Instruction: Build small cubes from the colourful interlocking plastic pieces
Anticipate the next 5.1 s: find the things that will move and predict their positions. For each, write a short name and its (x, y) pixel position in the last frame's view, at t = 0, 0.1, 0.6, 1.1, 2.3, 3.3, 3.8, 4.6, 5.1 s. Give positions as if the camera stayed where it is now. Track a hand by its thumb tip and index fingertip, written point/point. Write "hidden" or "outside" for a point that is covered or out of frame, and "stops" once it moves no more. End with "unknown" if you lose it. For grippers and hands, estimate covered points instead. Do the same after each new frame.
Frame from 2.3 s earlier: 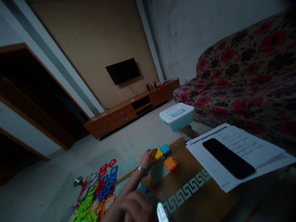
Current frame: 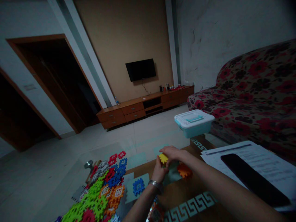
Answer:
left hand: (169, 170)/(160, 154) (168, 170)/(159, 154) (159, 198)/(150, 173) outside/(119, 208) outside outside outside outside unknown
right hand: (168, 169)/(159, 155) (168, 169)/(159, 155) (154, 163)/(148, 155) (152, 218)/(144, 203) outside (137, 219)/(133, 218) outside (128, 220)/(126, 211) (93, 219)/(84, 207)

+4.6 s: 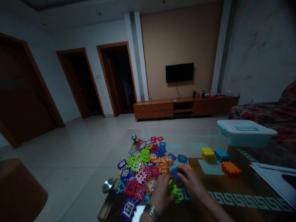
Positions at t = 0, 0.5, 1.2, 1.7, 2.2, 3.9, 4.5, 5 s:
green plastic piece: hidden (144, 159) (144, 160) (165, 171) (172, 195) hidden hidden hidden
green plastic piece: hidden hidden hidden hidden hidden (144, 156) (160, 163) (173, 189)
right hand: (178, 173)/(174, 169) (150, 164)/(143, 155) (150, 158)/(143, 156) (167, 175)/(159, 172) (180, 202)/(167, 190) (147, 156)/(145, 155) (164, 165)/(161, 164) (179, 193)/(167, 184)

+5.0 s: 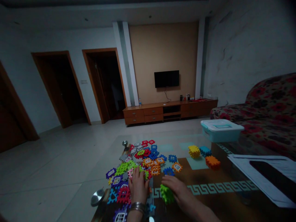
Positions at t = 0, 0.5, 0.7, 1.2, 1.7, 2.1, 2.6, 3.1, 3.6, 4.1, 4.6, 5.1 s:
green plastic piece: (146, 175) (148, 177) (149, 178) (151, 182) (151, 183) (155, 178) hidden hidden hidden hidden hidden hidden
green plastic piece: hidden hidden hidden hidden hidden hidden hidden (135, 172) (134, 172) (145, 172) (165, 191) hidden
left hand: (144, 181)/(145, 174) (147, 183)/(148, 175) (146, 185)/(149, 178) (146, 190)/(150, 175) (147, 191)/(152, 176) (155, 185)/(156, 172) (154, 182)/(155, 173) (134, 182)/(134, 172) (128, 183)/(129, 173) (130, 181)/(130, 172) (136, 180)/(137, 170) (139, 179)/(142, 171)
right hand: (171, 191)/(160, 185) (172, 207)/(161, 188) (173, 203)/(162, 186) (174, 200)/(162, 183) (174, 204)/(162, 183) (170, 182)/(166, 169) (157, 169)/(154, 164) (137, 170)/(134, 168) (138, 178)/(132, 175) (151, 180)/(143, 168) (175, 202)/(160, 185) (174, 199)/(159, 183)

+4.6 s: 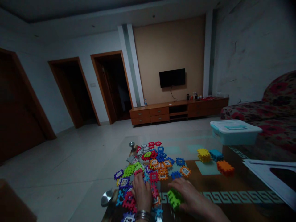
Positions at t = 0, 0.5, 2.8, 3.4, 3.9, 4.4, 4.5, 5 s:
green plastic piece: hidden hidden (139, 163) (179, 182) (175, 191) hidden hidden hidden
green plastic piece: hidden hidden hidden hidden (136, 161) (137, 159) (134, 155) (161, 201)
left hand: (143, 183)/(144, 173) (147, 182)/(150, 175) (140, 167)/(138, 162) (175, 179)/(178, 183) (134, 169)/(136, 162) (134, 160)/(136, 159) (135, 158)/(136, 155) (160, 194)/(158, 196)
right hand: (184, 209)/(168, 190) (183, 206)/(167, 188) (182, 177)/(174, 175) (180, 192)/(173, 177) (176, 208)/(167, 180) (174, 183)/(170, 173) (175, 180)/(171, 172) (179, 175)/(175, 174)

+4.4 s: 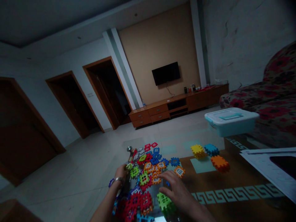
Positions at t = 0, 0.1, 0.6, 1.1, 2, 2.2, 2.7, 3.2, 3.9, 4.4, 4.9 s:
green plastic piece: (129, 166) (125, 163) (152, 210) (145, 203) (153, 209) (155, 207) (156, 205) (155, 194) (159, 200) hidden hidden
green plastic piece: (144, 179) (144, 179) (144, 179) (144, 179) (153, 173) (161, 187) (165, 193) hidden hidden hidden hidden
green plastic piece: (142, 158) (142, 158) (142, 158) (142, 158) (142, 158) (142, 158) (142, 158) (142, 158) (142, 158) (144, 163) (145, 169)
left hand: (126, 168)/(129, 166) (127, 166)/(128, 163) (150, 202)/(148, 204) (140, 205)/(143, 195) (149, 221)/(150, 202) (151, 218)/(152, 201) (154, 216)/(152, 200) (154, 201)/(150, 187) (162, 204)/(160, 187) (152, 204)/(156, 187) (144, 204)/(151, 188)
right hand: (162, 190)/(157, 179) (162, 187)/(158, 178) (165, 181)/(163, 180) (156, 188)/(153, 185) (147, 176)/(145, 173) (156, 187)/(156, 186) (161, 190)/(160, 190) (166, 178)/(165, 178) (158, 169)/(156, 169) unknown

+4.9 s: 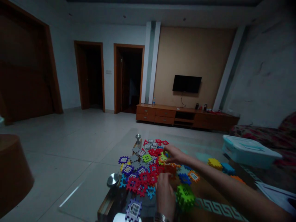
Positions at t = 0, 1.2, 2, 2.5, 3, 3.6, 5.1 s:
stack of green plastic pieces: (185, 197) (185, 197) (185, 197) (185, 197) (185, 197) (185, 197) (188, 191)
green plastic piece: (163, 158) (161, 161) (173, 164) (183, 187) hidden hidden hidden
green plastic piece: (147, 158) (147, 158) (147, 158) (147, 158) (144, 159) (181, 180) hidden
left hand: (166, 188)/(172, 177) (168, 192)/(173, 181) (166, 188)/(170, 179) (168, 190)/(170, 179) (168, 186)/(171, 178) (170, 198)/(175, 186) (196, 202)/(178, 172)
right hand: (168, 160)/(168, 153) (163, 166)/(161, 163) (181, 178)/(171, 164) (180, 187)/(169, 171) (142, 160)/(144, 158) (187, 191)/(172, 174) (195, 213)/(190, 193)

